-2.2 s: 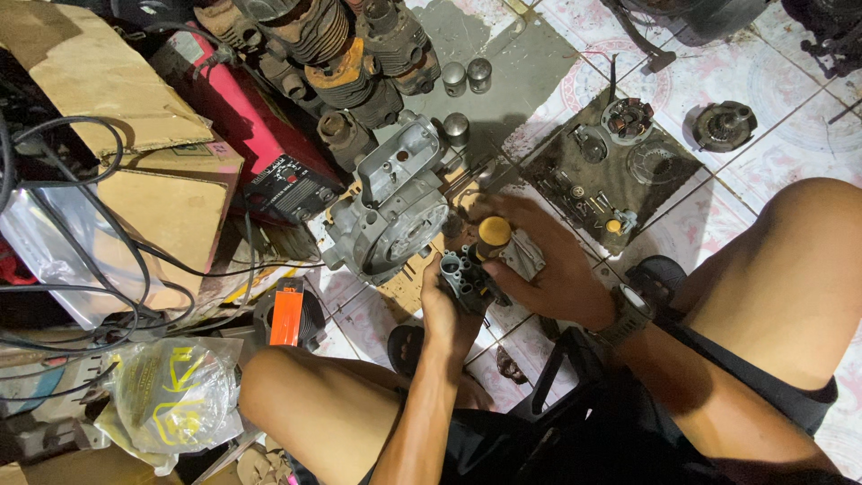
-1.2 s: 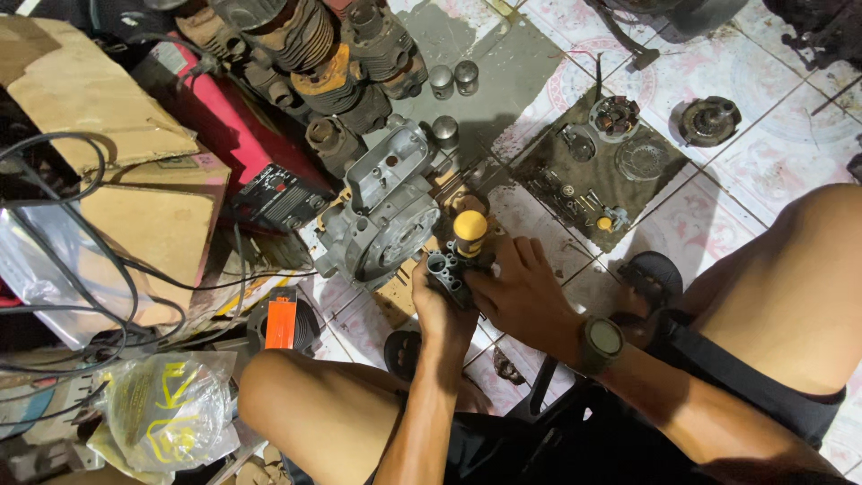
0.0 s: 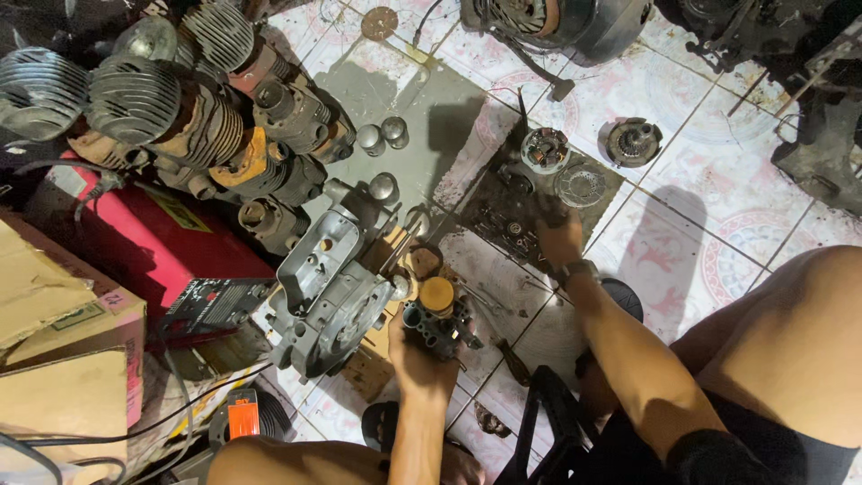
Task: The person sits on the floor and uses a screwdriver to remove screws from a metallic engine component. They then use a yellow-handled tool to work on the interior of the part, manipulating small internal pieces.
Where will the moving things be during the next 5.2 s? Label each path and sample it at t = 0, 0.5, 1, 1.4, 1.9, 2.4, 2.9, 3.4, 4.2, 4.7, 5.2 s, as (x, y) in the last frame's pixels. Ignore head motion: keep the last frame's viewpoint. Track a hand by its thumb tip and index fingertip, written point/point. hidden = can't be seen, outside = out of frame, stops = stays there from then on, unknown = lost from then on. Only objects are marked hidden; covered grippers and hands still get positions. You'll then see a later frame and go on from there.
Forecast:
grey metal carburetor body: (434, 327) (433, 346) (415, 368) (409, 380) (394, 388) (390, 390) (388, 392) (397, 392) (402, 386) stops
yellow and black handled screwdriver: (435, 298) (447, 308) (416, 378) (403, 401) (390, 414) (371, 419) (381, 415) (381, 410) (385, 402) (383, 415) (380, 407)
left hand: (403, 308)/(435, 286) (397, 312)/(434, 307) (383, 338)/(415, 330) (379, 347)/(408, 347) (364, 362)/(387, 356) (354, 360)/(379, 356) (353, 365)/(374, 363) (367, 360)/(390, 363) (371, 358)/(394, 362) (368, 360)/(391, 362) (365, 362)/(387, 359)
right hand: (540, 223)/(556, 214) (513, 182)/(503, 176) (412, 407)/(401, 340) (405, 413)/(380, 398) (392, 431)/(366, 416) (384, 425)/(349, 419) (384, 425)/(357, 422) (385, 429)/(356, 410) (389, 409)/(360, 401) (384, 429)/(355, 412) (388, 417)/(349, 400)

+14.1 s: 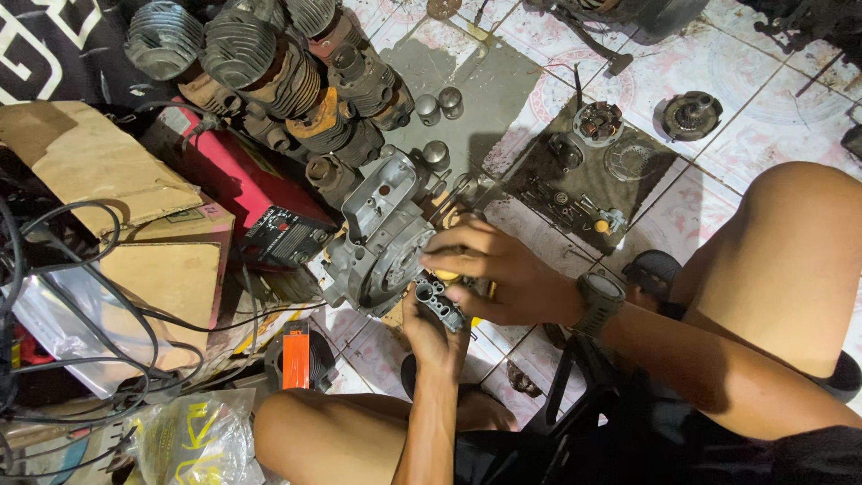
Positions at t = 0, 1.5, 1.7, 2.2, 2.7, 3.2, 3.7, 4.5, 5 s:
grey metal carburetor body: (438, 302) (438, 303) (439, 301) (439, 301) (437, 300) (439, 294) (441, 294) (473, 294) (426, 293)
yellow and black handled screwdriver: (446, 275) (439, 276) (441, 275) (444, 274) (445, 263) (460, 265) (468, 261) (489, 240) (474, 231)
left hand: (416, 275)/(430, 273) (416, 278)/(429, 273) (417, 279)/(430, 272) (415, 277)/(430, 274) (411, 278)/(426, 274) (409, 271)/(428, 267) (404, 269)/(429, 265) (494, 304)/(465, 272) (384, 280)/(422, 267)
right hand: (450, 290)/(420, 266) (447, 291)/(415, 267) (451, 286)/(422, 270) (449, 285)/(424, 265) (441, 303)/(419, 270) (452, 284)/(431, 249) (456, 285)/(452, 236) (495, 280)/(472, 258) (475, 229)/(474, 268)

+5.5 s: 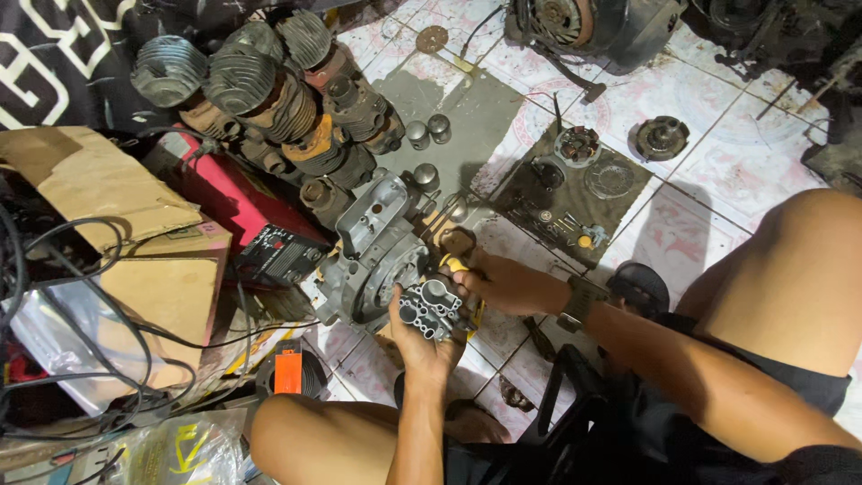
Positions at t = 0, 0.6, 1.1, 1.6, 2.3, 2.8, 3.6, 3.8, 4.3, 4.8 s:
grey metal carburetor body: (431, 307) (478, 281) (484, 266) (472, 247) (469, 250) (480, 274) (425, 296) (415, 295) (373, 257) (356, 259)
yellow and black handled screwdriver: (457, 268) (504, 264) (504, 264) (504, 264) (504, 264) (504, 264) (516, 238) (501, 252) (479, 259) (473, 290)
left hand: (397, 280)/(437, 278) (447, 253)/(482, 266) (452, 242)/(490, 247) (439, 225)/(488, 224) (442, 229)/(484, 227) (449, 247)/(483, 249) (372, 292)/(418, 266) (360, 293)/(411, 263) (311, 253)/(378, 225) (309, 259)/(360, 224)
right hand: (456, 270)/(466, 288) (569, 300)/(565, 308) (551, 253)/(563, 252) (567, 233)/(571, 227) (572, 196)/(567, 192) (518, 253)/(504, 224) (510, 257)/(515, 219) (505, 259)/(488, 254) (467, 270)/(449, 257) (447, 277)/(438, 283)

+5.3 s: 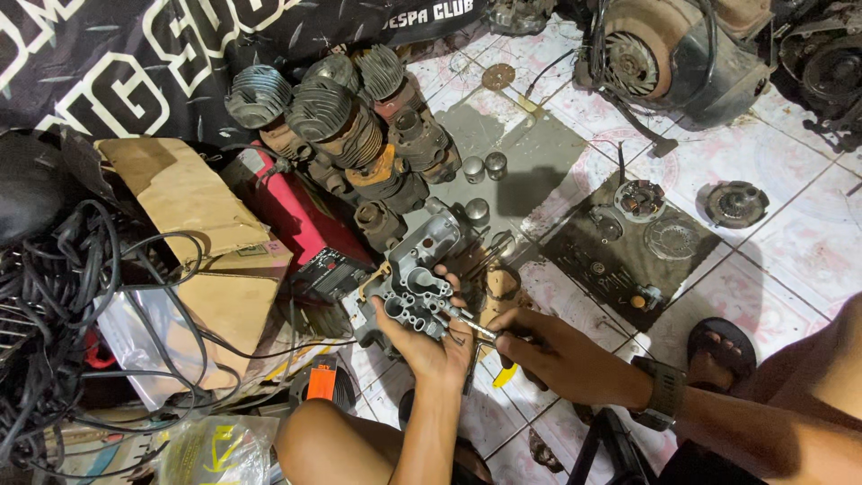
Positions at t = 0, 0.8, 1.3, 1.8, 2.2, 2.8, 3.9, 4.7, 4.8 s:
yellow and black handled screwdriver: (509, 342) (507, 340) (509, 338) (504, 337) (505, 335) (521, 326) (493, 322) stops
left hand: (375, 296)/(424, 267) (376, 296)/(422, 268) (378, 295)/(422, 268) (386, 308)/(424, 276) (381, 313)/(424, 284) (371, 302)/(411, 274) (380, 305)/(423, 276) stops
right hand: (500, 338)/(495, 348) (499, 337)/(492, 344) (500, 336)/(494, 343) (494, 340)/(501, 343) (490, 343)/(499, 330) (502, 329)/(516, 306) (486, 331)/(491, 306) (493, 336)/(488, 313) (488, 338)/(488, 304)

